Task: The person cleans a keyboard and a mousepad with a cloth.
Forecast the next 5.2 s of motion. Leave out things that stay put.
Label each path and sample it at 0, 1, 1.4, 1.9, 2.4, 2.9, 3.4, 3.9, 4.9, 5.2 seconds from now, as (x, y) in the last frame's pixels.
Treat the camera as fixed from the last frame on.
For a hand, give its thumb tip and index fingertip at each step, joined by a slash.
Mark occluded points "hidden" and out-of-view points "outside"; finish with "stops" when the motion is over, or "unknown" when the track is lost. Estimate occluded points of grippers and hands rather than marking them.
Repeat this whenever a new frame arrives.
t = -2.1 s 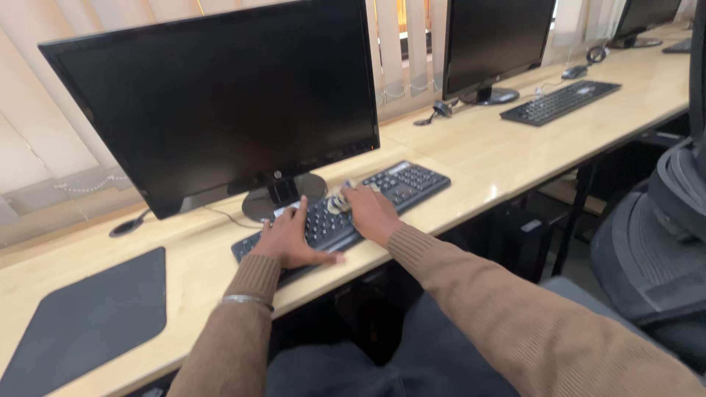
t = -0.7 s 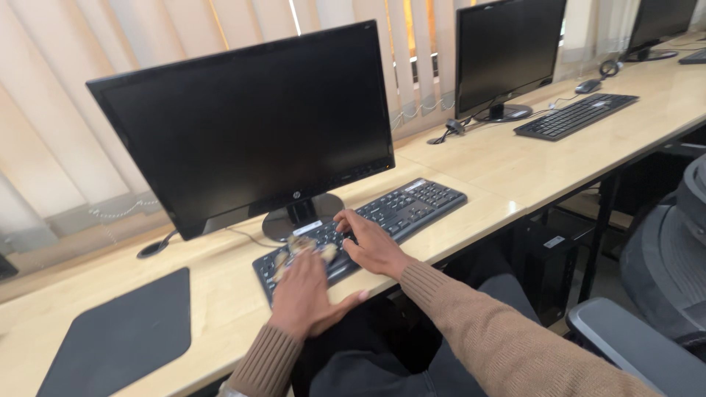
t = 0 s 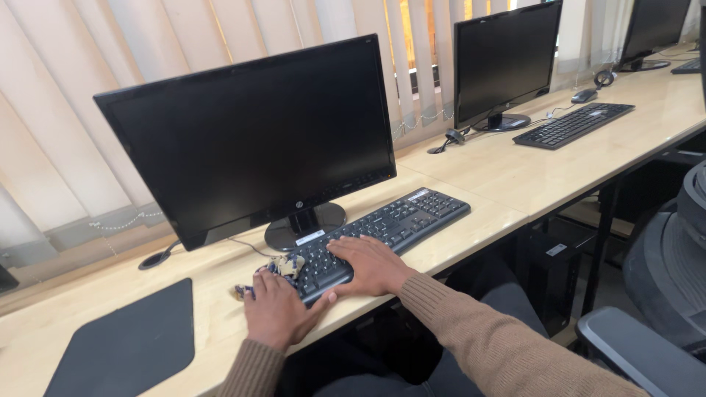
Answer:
blue and beige patterned cloth: (274, 275) (285, 250) (291, 242) (260, 258) (269, 253) (285, 241) (313, 251) (311, 257) (301, 250) (308, 250)
black keyboard with white sticker: (366, 243) (363, 229) stops
left hand: (335, 294)/(271, 275) (347, 278)/(297, 247) (328, 269)/(314, 248) (316, 259)/(277, 257) (291, 265)/(281, 279) (309, 269)/(305, 246) (298, 251)/(295, 246) (289, 241)/(290, 238) (274, 240)/(289, 251) (267, 240)/(283, 241)
right hand: (327, 297)/(331, 244) (317, 277)/(327, 230) (328, 270)/(330, 232) (325, 270)/(330, 229) (326, 269)/(332, 233) (329, 269)/(331, 233) (335, 249)/(329, 233) (337, 231)/(337, 235) (329, 243)/(325, 241) (349, 234)/(338, 233)

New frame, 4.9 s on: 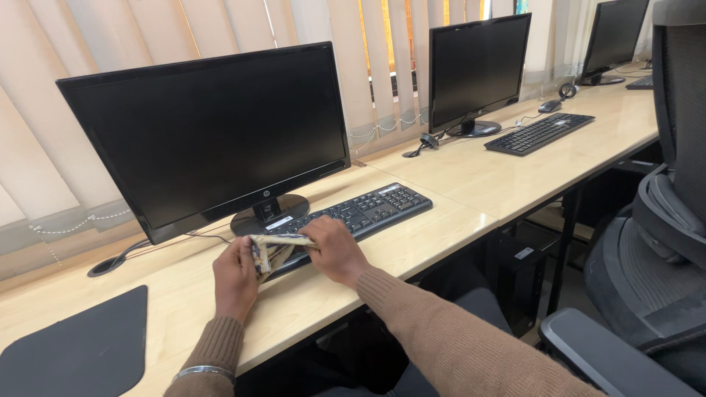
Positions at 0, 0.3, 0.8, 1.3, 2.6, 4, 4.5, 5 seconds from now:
blue and beige patterned cloth: (276, 249) (283, 249) (286, 250) (285, 254) (308, 256) (302, 247) (293, 248) (294, 257)
left hand: (247, 239)/(263, 250) (240, 238)/(256, 239) (273, 254)/(261, 245) (234, 240)/(235, 240) (250, 226)/(250, 228) (240, 230)/(249, 233) (229, 237)/(233, 237) (249, 256)/(236, 227)
right hand: (305, 242)/(301, 240) (325, 233)/(314, 232) (316, 232)/(323, 239) (324, 218)/(325, 222) (338, 204)/(336, 204) (334, 192)/(326, 193) (335, 222)/(339, 203) (338, 237)/(331, 226)

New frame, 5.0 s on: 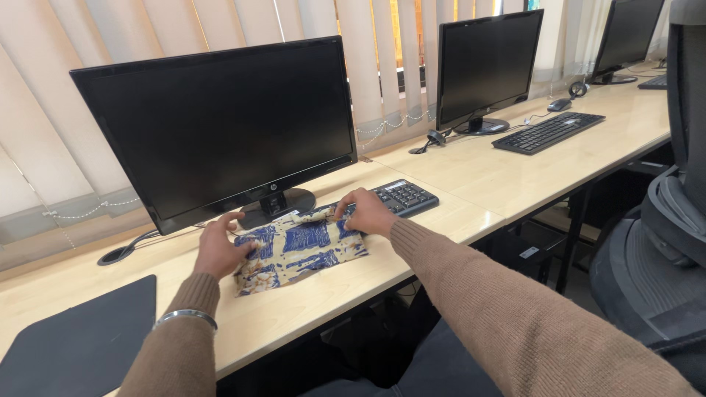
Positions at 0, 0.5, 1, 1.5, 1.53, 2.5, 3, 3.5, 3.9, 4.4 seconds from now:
blue and beige patterned cloth: (300, 249) (295, 229) (288, 214) (294, 225) (293, 228) (301, 224) (297, 225) (297, 233) (263, 243) (271, 231)
left hand: (256, 247)/(243, 218) (243, 228)/(239, 216) (226, 209)/(224, 206) (226, 207)/(229, 206) (228, 210)/(232, 209) (278, 199)/(282, 175) (263, 216)/(261, 208) (330, 247)/(315, 227) (302, 250)/(273, 232) (297, 235)/(291, 221)
right hand: (344, 231)/(338, 220) (342, 194)/(342, 189) (339, 183)/(345, 185) (344, 182)/(337, 190) (343, 186)/(338, 193) (291, 198)/(291, 187) (318, 203)/(325, 190) (331, 229)/(333, 215) (329, 248)/(331, 226) (330, 251)/(318, 233)

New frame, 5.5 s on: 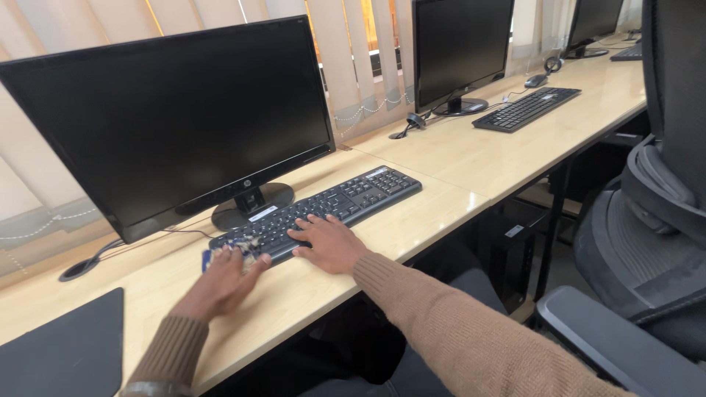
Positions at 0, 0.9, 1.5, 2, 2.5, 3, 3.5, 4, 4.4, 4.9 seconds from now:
blue and beige patterned cloth: (232, 256) (267, 264) (290, 257) (248, 278) (222, 249) (224, 236) (287, 228) (300, 232) (289, 221) (348, 202)
left hand: (265, 255)/(235, 247) (276, 259)/(286, 247) (292, 256)/(296, 247) (252, 282)/(253, 275) (247, 253)/(227, 241) (271, 236)/(236, 226) (282, 225)/(280, 192) (304, 256)/(263, 222) (305, 261)/(257, 221) (294, 260)/(248, 220)
right hand: (294, 253)/(291, 232) (298, 255)/(296, 226) (311, 249)/(300, 225) (311, 248)/(300, 224) (300, 261)/(285, 241) (293, 249)/(290, 223) (282, 258)/(289, 196) (301, 243)/(294, 220) (300, 248)/(303, 231) (346, 207)/(347, 190)

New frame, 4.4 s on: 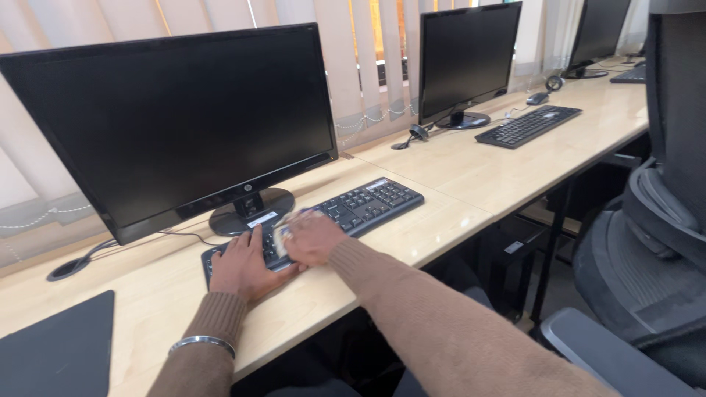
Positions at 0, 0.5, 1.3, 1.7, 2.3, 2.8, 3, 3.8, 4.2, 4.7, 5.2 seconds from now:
blue and beige patterned cloth: (289, 230) (349, 212) (326, 219) (333, 213) (343, 207) (319, 227) (315, 230) (298, 239) (290, 233) (296, 232) (344, 216)
left hand: (305, 272)/(257, 230) (294, 271)/(247, 228) (300, 273)/(256, 231) (298, 271)/(255, 234) (287, 268)/(244, 252) (271, 252)/(246, 250) (271, 257)/(250, 254) (273, 254)/(251, 250) (266, 254)/(246, 250) stops
right hand: (299, 258)/(303, 241) (348, 217)/(349, 200) (329, 227)/(327, 211) (334, 225)/(330, 205) (336, 219)/(344, 197) (318, 238)/(314, 219) (305, 249)/(308, 226) (306, 254)/(300, 234) (281, 250)/(287, 225) (295, 251)/(294, 225) (329, 229)/(351, 218)

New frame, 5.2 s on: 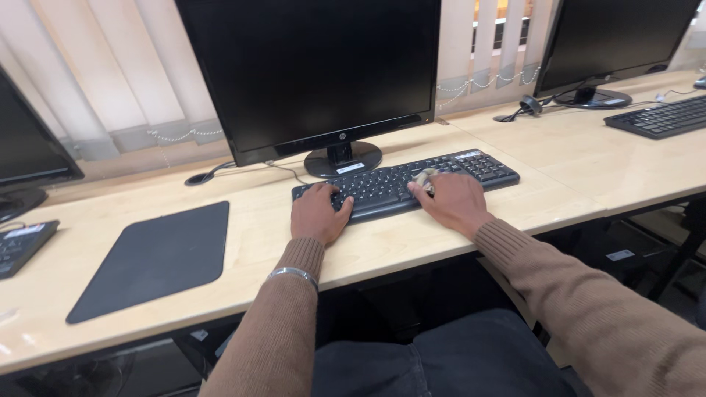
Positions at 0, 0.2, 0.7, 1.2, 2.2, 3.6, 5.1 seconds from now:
blue and beige patterned cloth: (427, 181) (420, 181) (450, 175) (404, 181) (438, 165) (463, 175) (375, 188)
left hand: (352, 199)/(336, 193) (352, 201)/(336, 195) (355, 201)/(339, 195) (352, 200)/(336, 194) (364, 199)/(335, 190) (387, 228)/(350, 188) (382, 212)/(378, 179)
right hand: (411, 189)/(434, 185) (406, 191)/(423, 178) (417, 175)/(456, 163) (406, 185)/(405, 181) (433, 179)/(436, 162) (475, 188)/(460, 174) (375, 161)/(381, 143)

